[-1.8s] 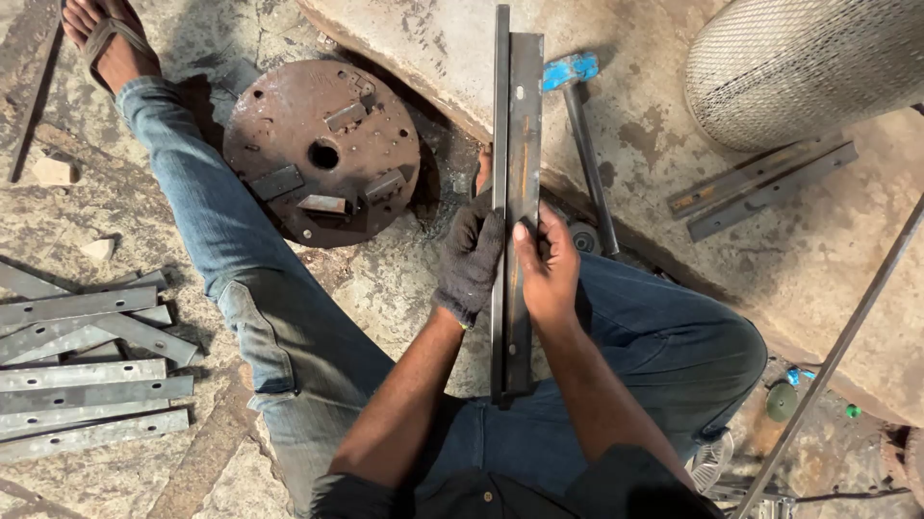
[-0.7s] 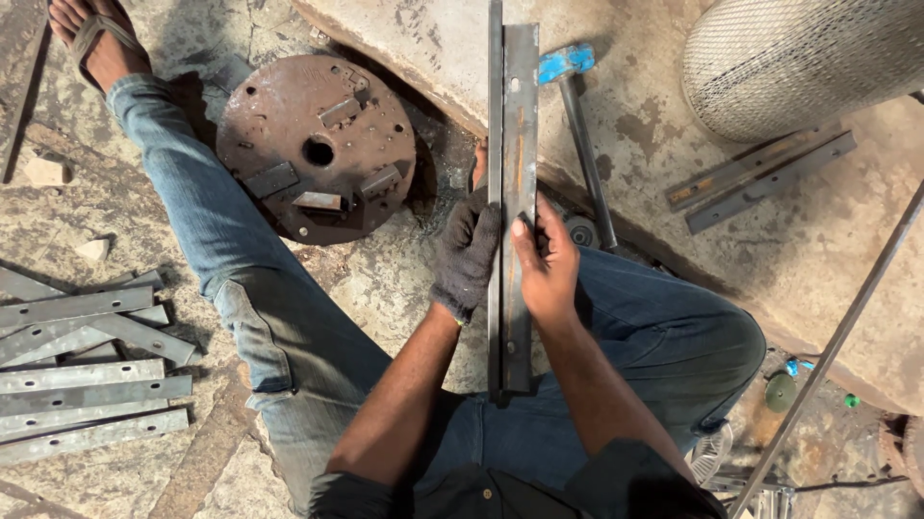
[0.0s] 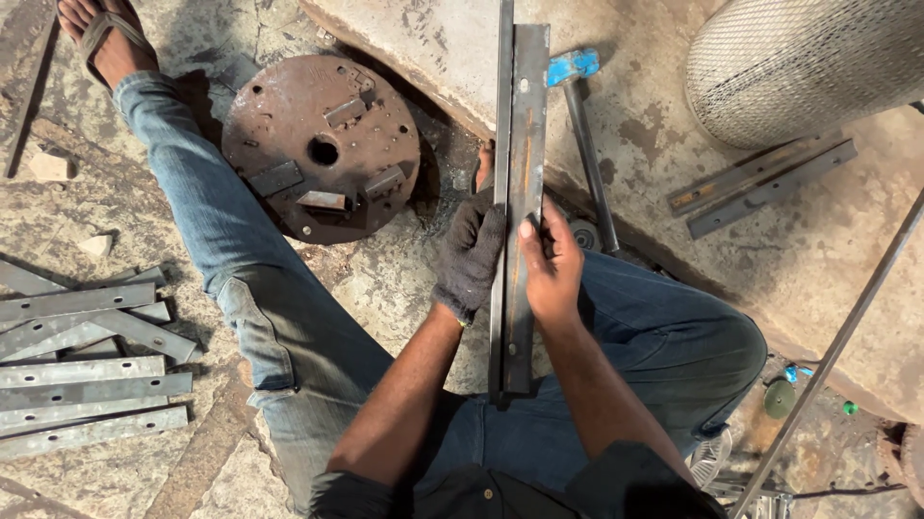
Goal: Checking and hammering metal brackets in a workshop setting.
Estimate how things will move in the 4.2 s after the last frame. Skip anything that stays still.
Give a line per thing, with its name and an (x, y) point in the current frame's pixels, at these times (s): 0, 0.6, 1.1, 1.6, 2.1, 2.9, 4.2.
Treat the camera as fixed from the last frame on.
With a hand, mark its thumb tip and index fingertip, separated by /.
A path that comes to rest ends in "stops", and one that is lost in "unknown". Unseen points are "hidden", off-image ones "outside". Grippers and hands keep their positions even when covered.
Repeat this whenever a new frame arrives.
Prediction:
thin square steel bar: (501, 187) (502, 188) (492, 184) (490, 179) (487, 177) stops
left hand: (499, 214)/(504, 204) (501, 213)/(502, 213) (489, 210)/(494, 208) (485, 211)/(487, 218) (483, 209)/(487, 211) (479, 206)/(485, 188) (479, 208)/(483, 195)
right hand: (523, 228)/(536, 191) (524, 227)/(536, 191) (552, 224)/(532, 190) (554, 228)/(534, 186) (548, 233)/(538, 196) (518, 231)/(539, 197) (523, 230)/(537, 197)

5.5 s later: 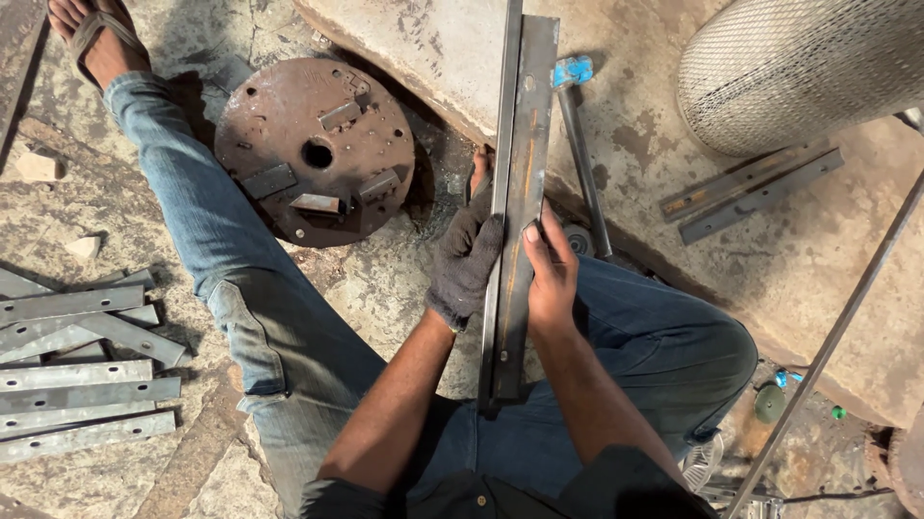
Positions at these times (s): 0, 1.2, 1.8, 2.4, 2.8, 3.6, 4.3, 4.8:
thin square steel bar: (500, 196) (501, 202) (499, 205) (492, 202) (480, 194) (500, 205) (501, 206) (489, 200)
left hand: (499, 222)/(504, 183) (503, 226)/(505, 205) (498, 226)/(504, 197) (493, 221)/(497, 188) (479, 214)/(490, 196) (500, 225)/(500, 200) (499, 225)/(499, 205) (487, 222)/(488, 196)
right hand: (532, 231)/(534, 201) (534, 227)/(538, 197) (531, 229)/(533, 197) (531, 227)/(529, 195) (555, 221)/(534, 191) (518, 230)/(531, 198) (519, 229)/(533, 199) (537, 231)/(520, 200)

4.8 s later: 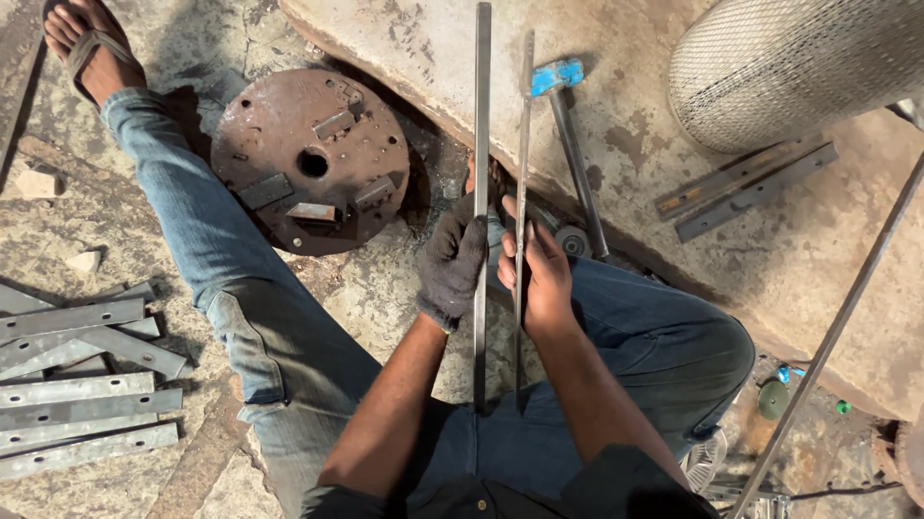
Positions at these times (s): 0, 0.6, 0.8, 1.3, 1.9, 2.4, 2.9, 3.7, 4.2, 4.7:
thin square steel bar: (481, 205) (481, 204) (479, 202) (481, 207) (482, 211) (465, 217) (460, 200) (495, 197) stops
flat slotted metal bracket: (521, 223) (521, 223) (533, 228) (551, 251) (558, 251) (522, 246) (527, 248) (518, 218) (520, 209) (520, 208)
left hand: (479, 227)/(480, 201) (480, 227)/(478, 198) (480, 224)/(476, 197) (479, 225)/(478, 207) (481, 229)/(479, 202) (466, 224)/(462, 200) (460, 220)/(458, 194) (493, 234)/(494, 219) stops
right hand: (529, 235)/(512, 204) (531, 245)/(499, 213) (530, 250)/(493, 238) (570, 265)/(508, 274) (570, 264)/(529, 298) (544, 245)/(478, 242) (541, 229)/(511, 216) (518, 231)/(532, 201) stops

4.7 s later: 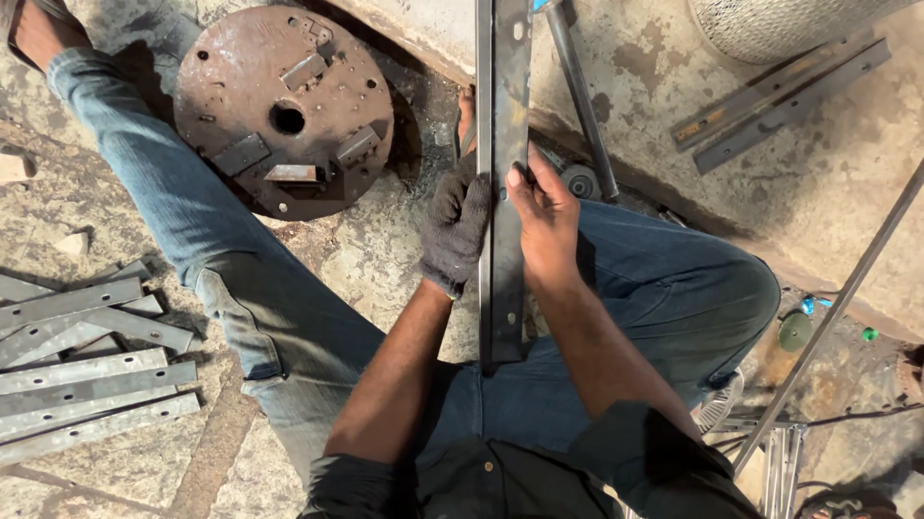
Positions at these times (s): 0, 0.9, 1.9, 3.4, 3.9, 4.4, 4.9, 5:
thin square steel bar: (484, 150) (478, 149) (426, 217) (379, 163) stops
flat slotted metal bracket: (510, 156) (508, 157) (438, 117) (370, 140) (374, 124) (356, 109) (374, 114) (366, 108)
blue-headed hammer: (575, 81) (575, 81) (575, 81) (536, 123) (440, 109) (415, 183) (455, 82) (407, 144)
left hand: (483, 185)/(482, 172) (482, 184)/(482, 168) (441, 210)/(436, 202) (421, 185)/(424, 197) (430, 189)/(434, 196) (421, 182)/(429, 191) (425, 175)/(437, 188) (425, 175)/(437, 188)
right hand: (510, 176)/(518, 142) (508, 178)/(516, 144) (435, 130)/(428, 112) (538, 152)/(553, 166) (444, 215)/(455, 224) (445, 239)/(472, 236) (424, 176)/(438, 174) (435, 202)/(453, 212)

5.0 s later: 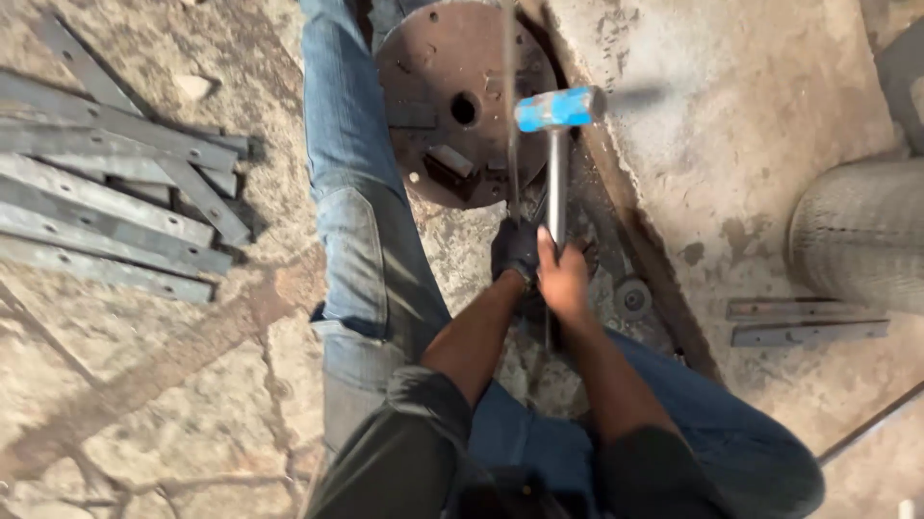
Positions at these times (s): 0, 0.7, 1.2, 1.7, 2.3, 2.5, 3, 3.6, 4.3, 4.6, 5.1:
thin square steel bar: (540, 209) (540, 209) (540, 209) (540, 209) (540, 209) (540, 209) (529, 283) (557, 270) (772, 265) (764, 268) (765, 276)
flat slotted metal bracket: (513, 141) (520, 134) (514, 140) (504, 138) (703, 256) (757, 299) (814, 308) (795, 304) (673, 263) stops
blue-headed hammer: (557, 199) (743, 186) (622, 244) (700, 208) (732, 237) stops
left hand: (528, 222)/(523, 235) (522, 214)/(519, 228) (533, 222)/(534, 231) (533, 210)/(541, 223) (630, 312)/(635, 305) (554, 265)/(537, 266) (504, 301)/(486, 286) (535, 251)/(527, 252) (663, 271)/(663, 268) (658, 275)/(654, 276) (659, 276)/(661, 265)
right hand: (548, 255)/(549, 269) (628, 232)/(620, 231) (601, 274)/(599, 294) (693, 256)/(714, 253) (700, 269)/(683, 270) (763, 310)/(733, 305) (786, 354)/(772, 343) (764, 328)/(761, 323) (651, 297)/(652, 293) stops

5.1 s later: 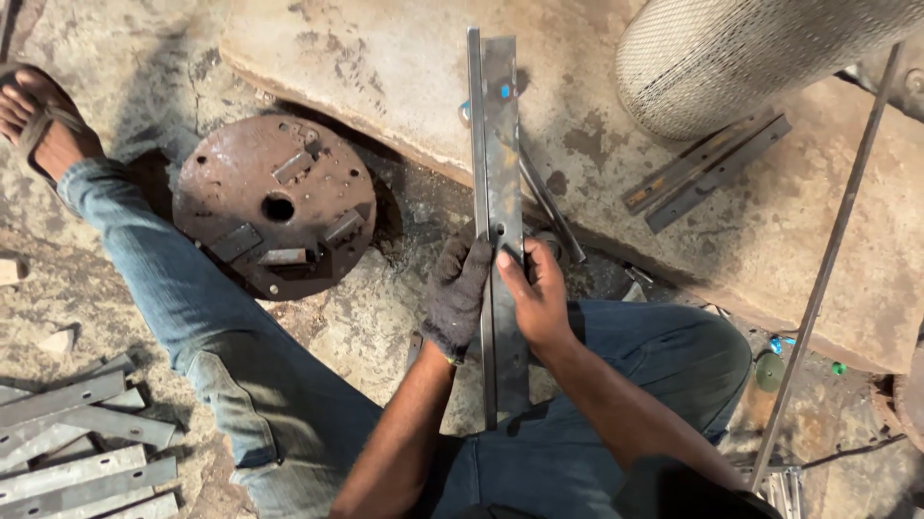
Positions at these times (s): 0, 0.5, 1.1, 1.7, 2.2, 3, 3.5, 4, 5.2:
flat slotted metal bracket: (504, 223) (503, 222) (505, 223) (508, 222) (500, 218) (511, 225) (516, 224) (515, 222) (528, 251)
left hand: (485, 247)/(491, 233) (483, 245)/(490, 237) (475, 244)/(485, 243) (485, 244)/(492, 239) (485, 246)/(488, 235) (488, 250)/(493, 245) (491, 250)/(494, 239) (484, 245)/(493, 251) (477, 253)/(483, 273)
right hand: (502, 259)/(502, 252) (501, 256)/(501, 249) (503, 256)/(503, 247) (506, 255)/(504, 248) (505, 256)/(505, 245) (512, 253)/(515, 248) (513, 253)/(515, 245) (514, 248)/(516, 242) (525, 232)/(523, 235)

